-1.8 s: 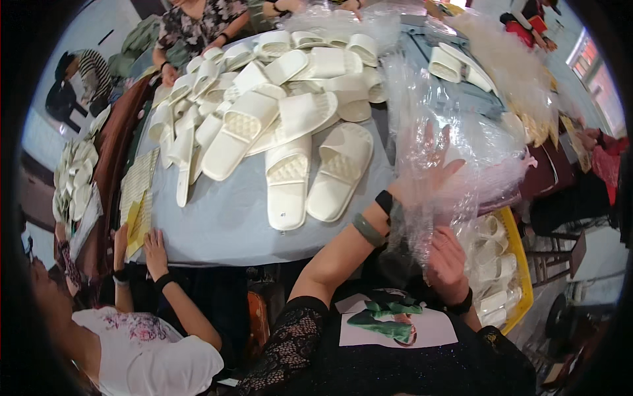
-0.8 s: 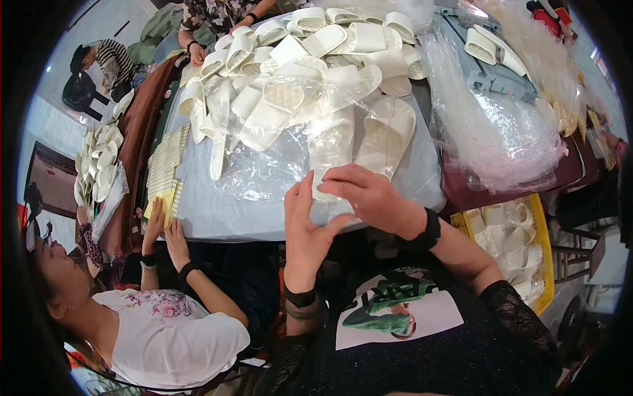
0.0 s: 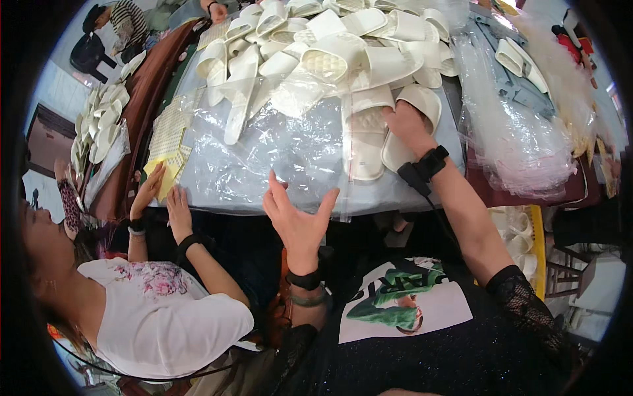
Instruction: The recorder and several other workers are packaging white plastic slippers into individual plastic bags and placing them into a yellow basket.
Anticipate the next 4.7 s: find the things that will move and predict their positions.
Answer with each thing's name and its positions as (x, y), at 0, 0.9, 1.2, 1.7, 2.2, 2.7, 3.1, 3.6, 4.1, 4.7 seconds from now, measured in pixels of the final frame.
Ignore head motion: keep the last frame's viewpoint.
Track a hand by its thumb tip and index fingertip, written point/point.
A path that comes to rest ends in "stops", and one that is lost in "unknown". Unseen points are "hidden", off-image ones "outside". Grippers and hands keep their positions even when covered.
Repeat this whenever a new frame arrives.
pair of white slippers: (389, 131) (443, 157) (473, 150) (426, 196) (409, 148) (418, 129) (411, 135) (410, 130) (440, 129) (536, 199)
clear plastic bag: (272, 148) (249, 143) (267, 140) (307, 96) (414, 107) (436, 134) (429, 139) (422, 138) (439, 135) (533, 204)
left hand: (322, 198)/(278, 171) (303, 193)/(295, 173) (299, 186)/(282, 157) (335, 185)/(336, 137) (410, 202)/(432, 166) (450, 248)/(483, 227) (436, 236)/(462, 215) (417, 231)/(443, 214) (416, 248)/(442, 246) (457, 278)/(470, 288)
right hand: (380, 109)/(396, 109) (452, 166)/(452, 139) (481, 178)/(485, 145) (433, 211)/(415, 183) (414, 164)/(407, 136) (424, 136)/(431, 119) (414, 126)/(419, 121) (410, 126)/(416, 115) (445, 136)/(451, 121) (515, 218)/(542, 212)

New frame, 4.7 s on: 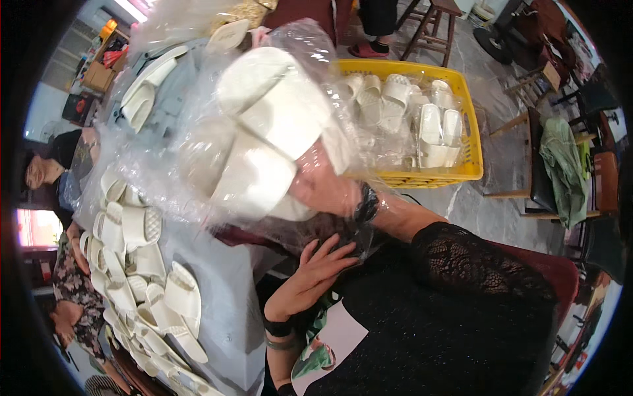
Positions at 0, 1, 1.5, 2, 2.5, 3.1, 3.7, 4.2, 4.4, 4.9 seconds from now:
pair of white slippers: (265, 139) (402, 132) (412, 120) (395, 133) (409, 141) hidden hidden hidden hidden hidden
clear plastic bag: (272, 144) (403, 136) (417, 128) (399, 135) (408, 143) hidden hidden hidden hidden hidden
white slipper: (176, 325) (176, 325) (176, 325) (176, 325) (176, 325) (176, 325) (176, 325) (172, 309) (170, 299) (172, 327)
left hand: (333, 278)/(354, 260) (341, 261)/(340, 240) (353, 259)/(351, 233) (349, 261)/(344, 235) (355, 259)/(348, 233) (359, 250)/(353, 227) (198, 311)/(182, 310) (193, 293)/(182, 287) (192, 273)/(184, 276) (234, 181)/(193, 169)
right hand: (289, 171)/(283, 133) (406, 140)/(410, 125) (409, 134)/(412, 129) (405, 130)/(399, 125) (409, 159)/(405, 158) (417, 119)/(406, 103) (407, 155)/(394, 128) (288, 209)/(264, 193) (188, 193)/(161, 161) (195, 151)/(199, 150)

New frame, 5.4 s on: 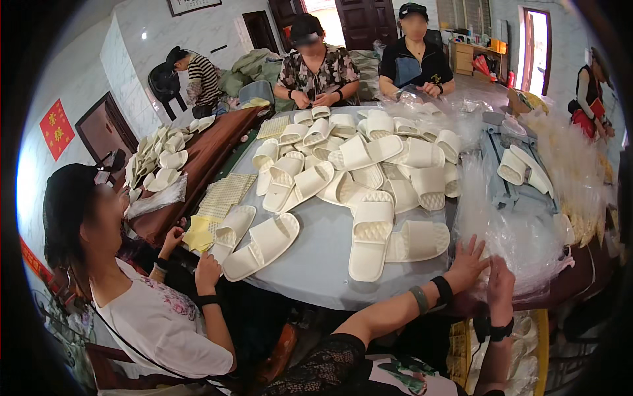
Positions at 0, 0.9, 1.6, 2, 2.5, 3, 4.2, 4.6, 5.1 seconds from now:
white slipper: (413, 242) (413, 242) (413, 242) (413, 242) (413, 242) (413, 242) (415, 235) (421, 230) (419, 227)
clear plastic bag: (492, 238) (427, 236) (411, 217) (325, 210) (327, 210) (339, 205) (337, 209) (341, 209) (337, 213)
left hand: (478, 278)/(490, 255) (427, 269)/(437, 248) (389, 273)/(388, 247) (269, 236)/(264, 215) (318, 261)/(315, 244) (332, 269)/(331, 251) (343, 268)/(340, 250) stops
right hand: (495, 263)/(494, 257) (423, 321)/(417, 305) (380, 310)/(375, 293) (384, 296)/(388, 288) outside/(559, 210) (574, 273)/(614, 139) (420, 249)/(420, 230) (389, 249)/(408, 239) (396, 230)/(403, 238)

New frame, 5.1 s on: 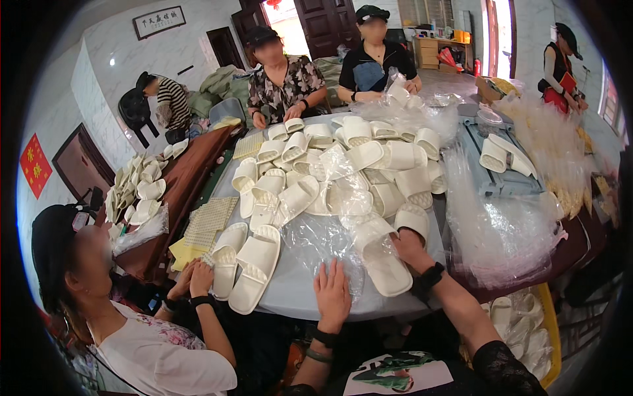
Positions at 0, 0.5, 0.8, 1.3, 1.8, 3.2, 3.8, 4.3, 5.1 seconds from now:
white slipper: (382, 255) (407, 295) (402, 287) (422, 298) (426, 327) (412, 260) (410, 245) (403, 240) (411, 232)
white slipper: (411, 228) (423, 255) (422, 255) (445, 241) (411, 271) (402, 222) (428, 225) (437, 225) (410, 224)
clear plastic bag: (331, 228) (332, 229) (335, 225) (340, 227) (375, 207) (399, 245) (413, 253) (421, 249) (391, 237)
left hand: (346, 280)/(340, 264) (345, 281)/(340, 264) (346, 280)/(342, 264) (324, 260)/(324, 232) (349, 259)/(367, 229) (413, 343)/(439, 318) (415, 331)/(381, 281) (394, 312)/(393, 284) (376, 291)/(376, 273)
right hand: (389, 234)/(397, 240) (412, 271)/(405, 257) (403, 268)/(400, 253) (430, 272)/(429, 257) (410, 300)/(397, 282) (389, 243)/(390, 239) (432, 235)/(433, 228) (418, 229)/(419, 227) (387, 239)/(391, 231)

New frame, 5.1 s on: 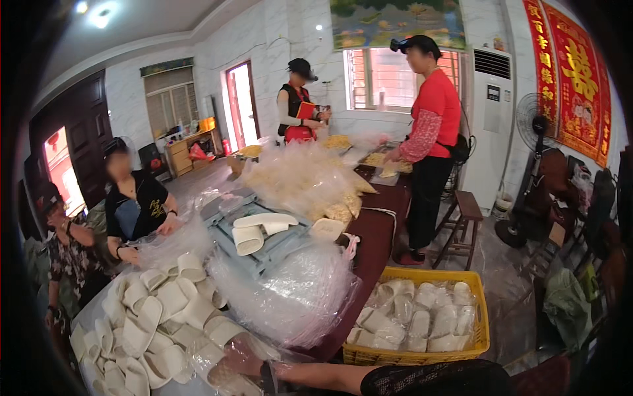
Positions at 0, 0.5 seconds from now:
right hand: (228, 360)/(225, 353) (198, 350)/(201, 347)

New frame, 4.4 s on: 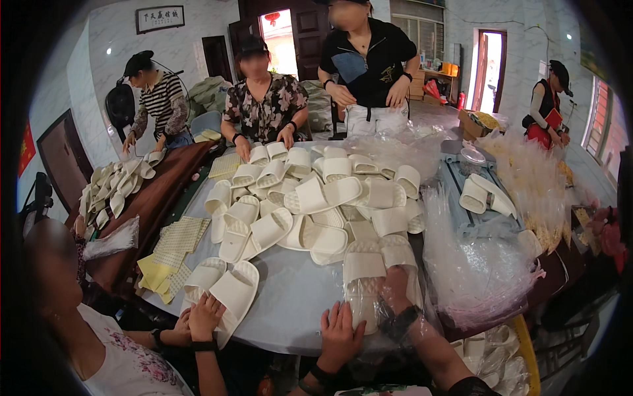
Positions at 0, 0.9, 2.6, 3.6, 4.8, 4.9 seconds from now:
white slipper: (364, 285) (343, 270) hidden hidden hidden hidden
white slipper: (400, 269) (394, 255) hidden hidden hidden hidden
white slipper: hidden hidden (313, 234) (322, 250) (319, 277) (319, 277)
left hand: (362, 323)/(347, 306) (364, 341)/(346, 311) (380, 350)/(385, 343) (301, 292)/(282, 269) (434, 325)/(451, 303) (432, 323)/(448, 300)
right hand: (376, 278)/(386, 273) (396, 286)/(401, 281) (470, 372)/(490, 328) (551, 342)/(543, 261) (468, 285)/(467, 279) (462, 300)/(461, 292)

